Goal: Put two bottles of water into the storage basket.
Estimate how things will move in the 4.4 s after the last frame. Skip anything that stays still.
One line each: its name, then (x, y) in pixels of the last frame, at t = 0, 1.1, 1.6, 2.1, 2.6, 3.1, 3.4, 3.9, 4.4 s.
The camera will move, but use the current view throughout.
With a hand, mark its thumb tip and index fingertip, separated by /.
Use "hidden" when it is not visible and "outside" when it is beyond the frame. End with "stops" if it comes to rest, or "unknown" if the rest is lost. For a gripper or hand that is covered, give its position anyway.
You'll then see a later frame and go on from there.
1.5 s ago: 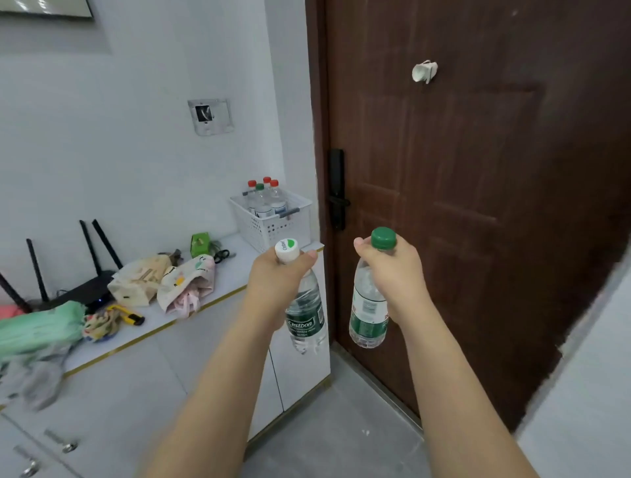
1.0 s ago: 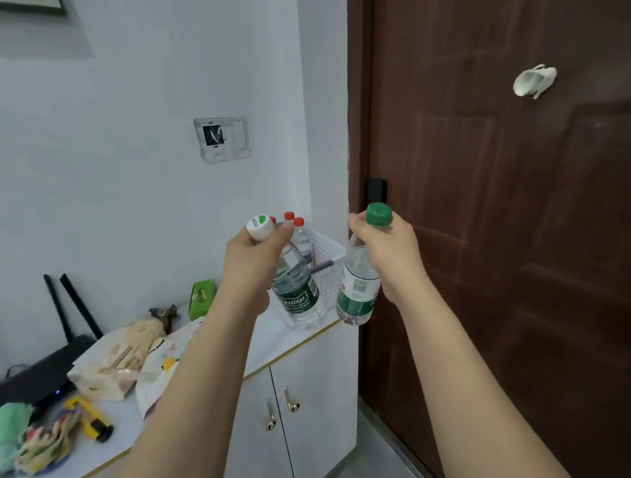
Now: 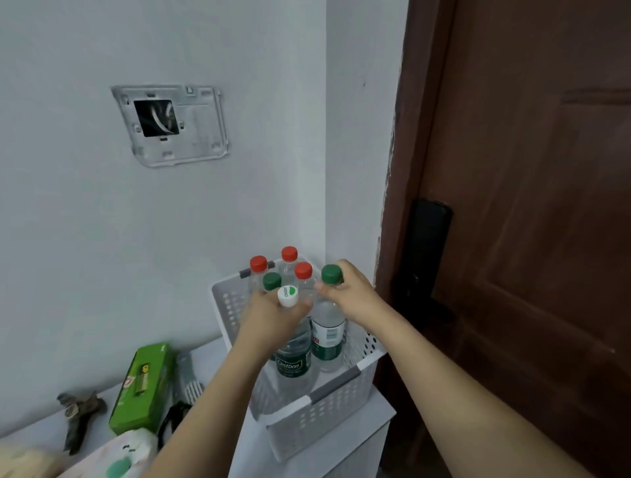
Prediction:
white-capped water bottle with dark green label: (293, 347) (298, 348) (288, 380) (288, 380) (288, 380) hidden hidden hidden hidden
green-capped water bottle: (329, 320) (327, 332) (325, 351) (325, 351) (325, 351) hidden hidden hidden hidden
left hand: (309, 300)/(299, 312) (314, 333)/(287, 303) (339, 299)/(324, 263) outside unknown
right hand: (313, 281)/(324, 277) (315, 304)/(323, 284) (405, 323)/(427, 284) outside unknown

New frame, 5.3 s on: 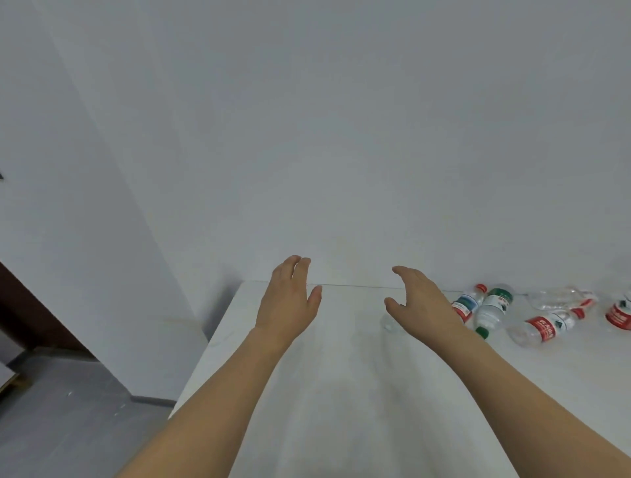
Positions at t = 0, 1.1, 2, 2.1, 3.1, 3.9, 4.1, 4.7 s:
red-capped water bottle with blue picture on label: (465, 306) (470, 303) (465, 302) (464, 291) (481, 274) outside outside outside
green-capped water bottle: (492, 310) (491, 314) (488, 310) (496, 294) outside (100, 453) outside outside
left hand: (317, 285)/(305, 259) (476, 319)/(455, 306) (472, 322)/(458, 313) (475, 312)/(463, 302) (543, 262)/(493, 261) outside outside outside
right hand: (387, 297)/(395, 267) (503, 321)/(486, 297) (501, 319)/(483, 299) (501, 309)/(492, 290) outside/(603, 216) outside/(95, 358) outside outside

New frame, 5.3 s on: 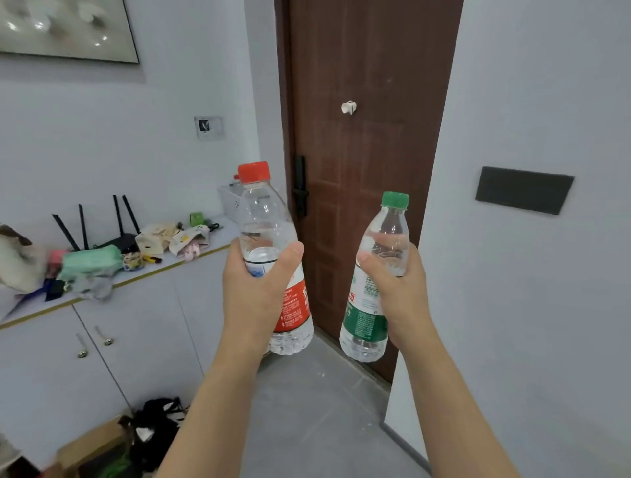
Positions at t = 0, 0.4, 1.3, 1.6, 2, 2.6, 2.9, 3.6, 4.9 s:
red-capped water bottle with blue picture on label: (274, 261) (243, 217) (212, 164) (219, 160) (225, 165) (230, 193) (232, 200) (231, 196) (229, 192)
green-capped water bottle: (376, 281) (305, 222) (251, 166) (255, 164) (251, 167) (247, 176) (245, 176) (238, 181) (235, 193)
left hand: (297, 245)/(274, 232) (255, 202)/(242, 195) (216, 151)/(212, 152) (223, 149)/(218, 150) (228, 153)/(223, 157) (234, 184)/(225, 183) (235, 191)/(225, 192) (233, 191)/(227, 186) (228, 183)/(227, 181)
right hand: (359, 254)/(376, 235) (292, 200)/(305, 194) (242, 152)/(251, 150) (247, 153)/(255, 151) (245, 157)/(251, 153) (241, 164)/(248, 162) (238, 166)/(245, 162) (231, 174)/(234, 167) (231, 185)/(234, 181)

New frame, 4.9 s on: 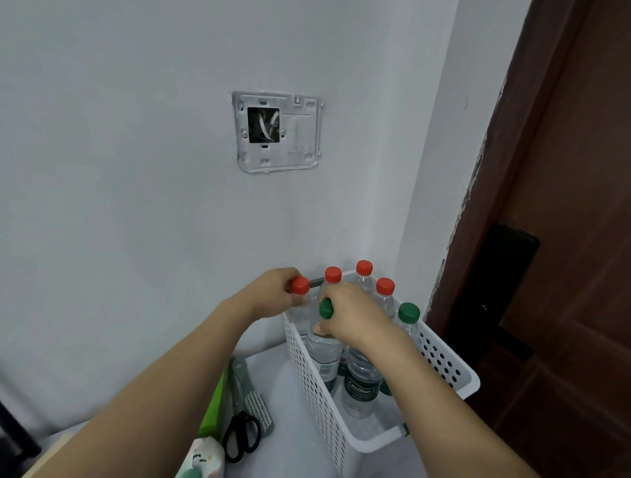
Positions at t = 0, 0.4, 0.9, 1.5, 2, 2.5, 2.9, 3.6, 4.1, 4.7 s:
red-capped water bottle with blue picture on label: (303, 315) (305, 302) (299, 309) (299, 308) (306, 306) (314, 304) (314, 304) hidden hidden hidden
green-capped water bottle: (324, 350) (323, 348) (318, 339) (319, 342) (327, 333) (327, 333) (327, 333) hidden hidden hidden
left hand: (305, 299)/(303, 289) (311, 276)/(307, 268) (301, 293)/(304, 282) (294, 291)/(301, 274) (351, 250)/(351, 224) outside unknown
right hand: (316, 327)/(325, 314) (316, 327)/(323, 311) (307, 318)/(319, 301) (310, 320)/(318, 300) (404, 285)/(420, 245) outside unknown

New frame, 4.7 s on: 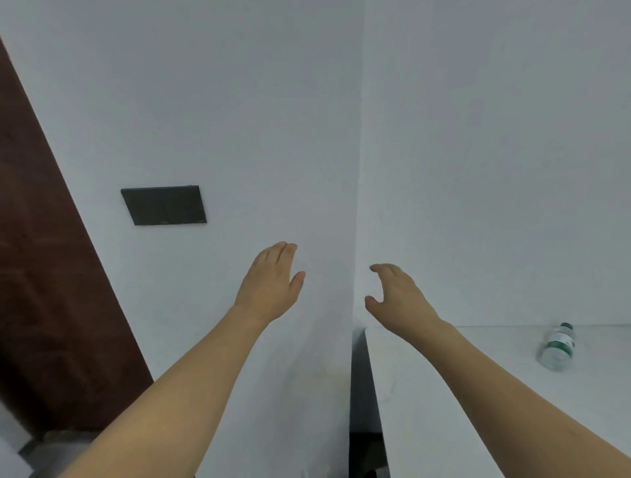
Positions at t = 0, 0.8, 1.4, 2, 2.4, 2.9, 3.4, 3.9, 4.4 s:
green-capped water bottle: (559, 347) (559, 347) (559, 347) (559, 347) (556, 346) outside outside outside outside
left hand: (299, 271)/(290, 246) (527, 303)/(501, 275) outside outside/(613, 304) (582, 350)/(559, 334) outside outside outside outside
right hand: (370, 295)/(373, 265) (597, 321)/(582, 289) outside outside outside outside outside outside outside

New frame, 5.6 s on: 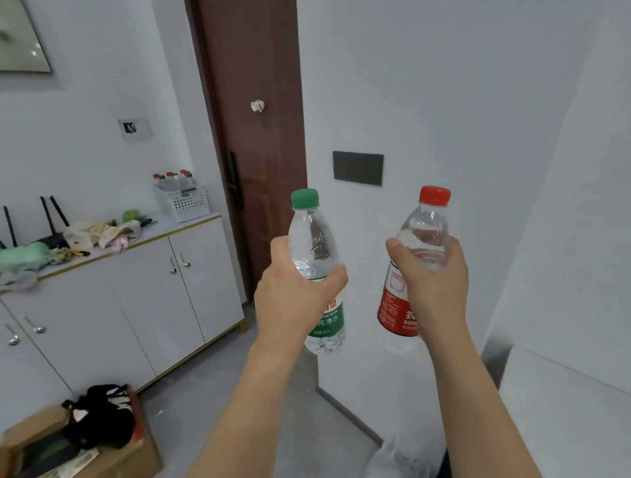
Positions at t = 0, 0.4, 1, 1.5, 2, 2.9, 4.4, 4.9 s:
green-capped water bottle: (317, 273) (240, 241) (219, 196) (187, 177) (167, 172) (164, 161) (182, 187) (184, 190)
red-capped water bottle with red label: (413, 271) (304, 234) (261, 187) (216, 170) (193, 166) (184, 157) (188, 177) (191, 181)
left hand: (343, 269)/(304, 246) (260, 236)/(234, 224) (233, 193)/(214, 185) (196, 173)/(185, 169) (172, 165)/(163, 166) (169, 157)/(161, 155) (187, 187)/(185, 181) (189, 190)/(186, 185)
right hand: (392, 241)/(418, 229) (296, 216)/(320, 210) (256, 180)/(272, 176) (214, 165)/(228, 162) (191, 160)/(202, 159) (180, 154)/(189, 149) (189, 175)/(190, 175) (193, 178)/(195, 175)

